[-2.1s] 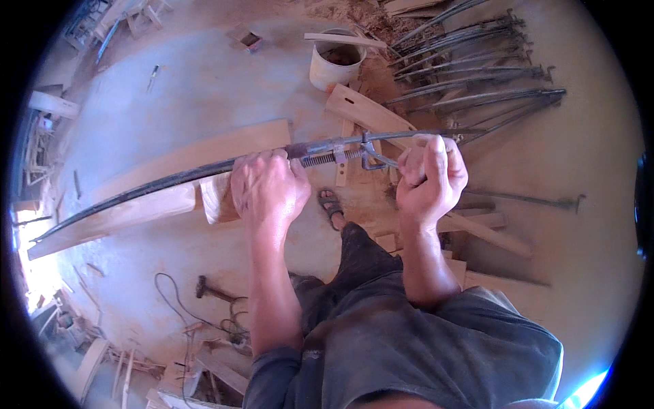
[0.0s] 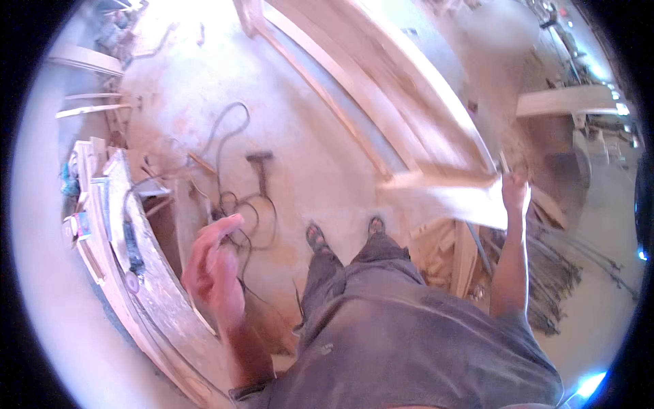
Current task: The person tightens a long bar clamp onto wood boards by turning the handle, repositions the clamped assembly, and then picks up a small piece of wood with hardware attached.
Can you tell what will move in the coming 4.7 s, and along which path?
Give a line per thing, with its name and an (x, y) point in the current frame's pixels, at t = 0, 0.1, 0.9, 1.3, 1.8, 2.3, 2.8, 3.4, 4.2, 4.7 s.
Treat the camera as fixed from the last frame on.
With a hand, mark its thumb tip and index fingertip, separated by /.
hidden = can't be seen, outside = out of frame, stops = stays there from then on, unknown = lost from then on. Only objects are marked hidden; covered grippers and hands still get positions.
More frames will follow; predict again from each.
metal wrench: (504, 164) (505, 159) hidden hidden hidden outside outside outside outside outside
left hand: (225, 247)/(221, 220) (170, 309)/(165, 236) unknown
right hand: (510, 174)/(510, 176) (508, 169)/(507, 169) outside outside outside outside outside outside stops

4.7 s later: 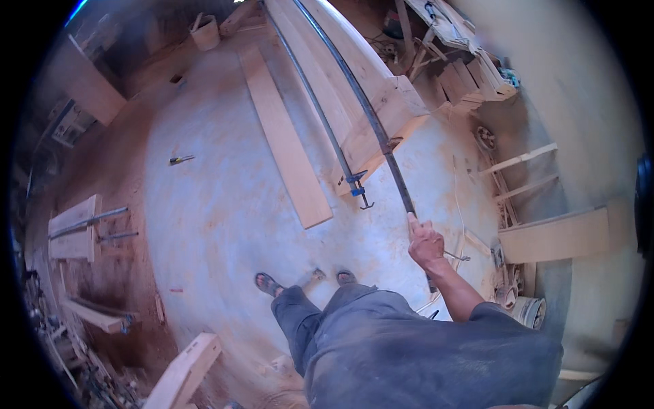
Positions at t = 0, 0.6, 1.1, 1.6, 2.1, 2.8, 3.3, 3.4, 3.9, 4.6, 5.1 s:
metal wrench: (454, 256) (335, 236) (250, 218) hidden hidden hidden hidden hidden hidden hidden hidden
long thin wooden plank: (283, 138) (283, 138) (283, 138) (283, 138) (283, 138) (288, 161) (284, 135) (284, 132) (289, 107) (300, 98) (304, 95)
left hand: (297, 371)/(297, 373) (155, 294)/(158, 293) (144, 205)/(148, 206) (151, 122)/(153, 123) (188, 101)/(189, 103) (265, 114)/(265, 118) (267, 111)/(268, 113) (264, 108)/(266, 111) (266, 88)/(267, 91) (277, 76)/(277, 78) (281, 83)/(283, 79)
right hand: (413, 235)/(409, 217) (301, 269)/(302, 272) (247, 223)/(251, 232) (195, 211)/(194, 208) (190, 213)/(191, 215) (289, 218)/(289, 222) (312, 228)/(315, 228) (316, 227)/(318, 226) (323, 217)/(326, 218) (331, 220)/(335, 219) (318, 203)/(326, 205)

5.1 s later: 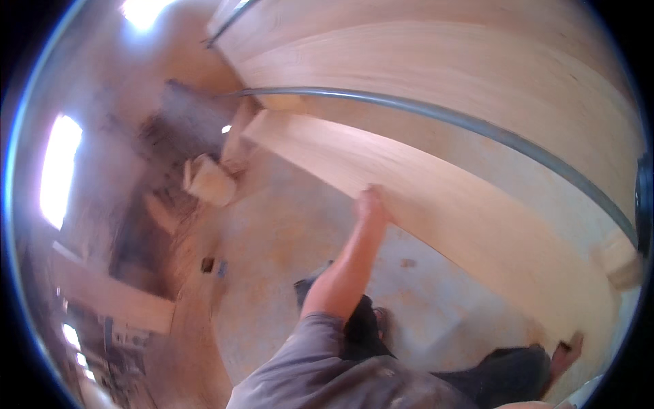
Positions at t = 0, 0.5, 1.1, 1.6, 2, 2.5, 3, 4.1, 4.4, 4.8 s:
metal wrench: hidden hidden hidden hidden hidden (523, 375) hidden (557, 355) outside hidden
long thin wooden plank: (434, 194) (492, 253) (459, 235) (422, 212) (434, 235) (390, 261) stops
left hand: (373, 204)/(368, 194) (340, 191)/(350, 196) (359, 215)/(356, 208) (362, 200)/(364, 204) (368, 222)/(364, 223) (451, 202)/(445, 183) unknown
right hand: (573, 332)/(577, 323) (573, 326)/(574, 318) (559, 333)/(568, 322) (580, 324)/(578, 315) (556, 342)/(555, 336) (517, 370)/(525, 370) (509, 371)/(520, 374) (542, 391)/(540, 390) unknown

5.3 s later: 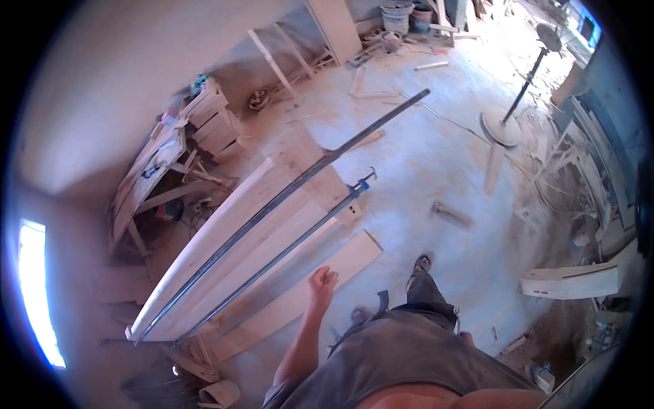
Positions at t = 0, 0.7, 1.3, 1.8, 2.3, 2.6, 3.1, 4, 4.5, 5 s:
metal wrench: (479, 251) (490, 156) (469, 98) (405, 51) (390, 60) (339, 73) (264, 96) (167, 144) hidden hidden
left hand: (337, 275)/(332, 268) (399, 171)/(395, 171) (386, 146)/(388, 146) (392, 140)/(389, 149) (398, 133)/(399, 147) (411, 138)/(414, 149) (367, 130)/(371, 143) (266, 136)/(273, 144) (272, 100)/(274, 101) (279, 100)/(283, 101)
right hand: (457, 337)/(458, 338) (497, 176)/(499, 173) (483, 109)/(483, 107) (426, 56)/(422, 54) (400, 55)/(400, 55) (351, 66)/(353, 67) (275, 91)/(273, 93) (175, 155)/(175, 155) (201, 169)/(202, 172) (200, 161)/(201, 161)

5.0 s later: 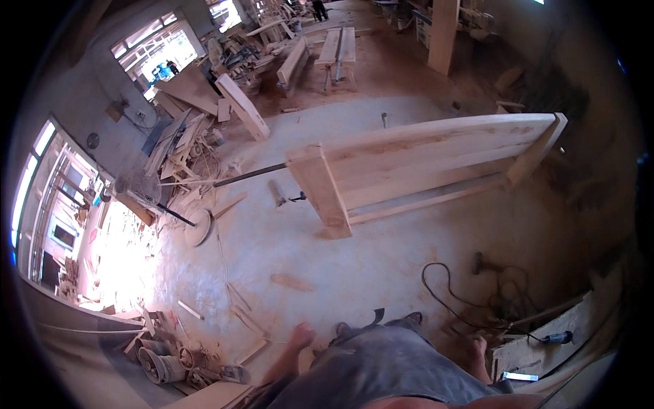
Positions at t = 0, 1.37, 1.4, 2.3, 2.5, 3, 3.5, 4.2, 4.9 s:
cut plastic glue container: (234, 169) (234, 169) (234, 169) (234, 169) (234, 169) (234, 169) (234, 169) (246, 143) (220, 125)
small wooden glue spreader: hidden hidden hidden (241, 160) (241, 160) (241, 160) (241, 160) (250, 147) (232, 138)
left hand: (311, 331)/(310, 329) (262, 365)/(260, 366) (257, 361)/(256, 362) (204, 222)/(205, 221) (214, 207)/(215, 206) (234, 172)/(232, 175) (238, 173)/(235, 178) (239, 152)/(237, 151) (221, 134)/(222, 131)
right hand: (469, 339)/(468, 339) (267, 223)/(264, 220) (264, 217)/(262, 214) (268, 186)/(269, 190) (268, 193)/(273, 196) (261, 210)/(264, 216) (254, 211)/(251, 213) (253, 202)/(258, 207) (230, 145)/(230, 138)

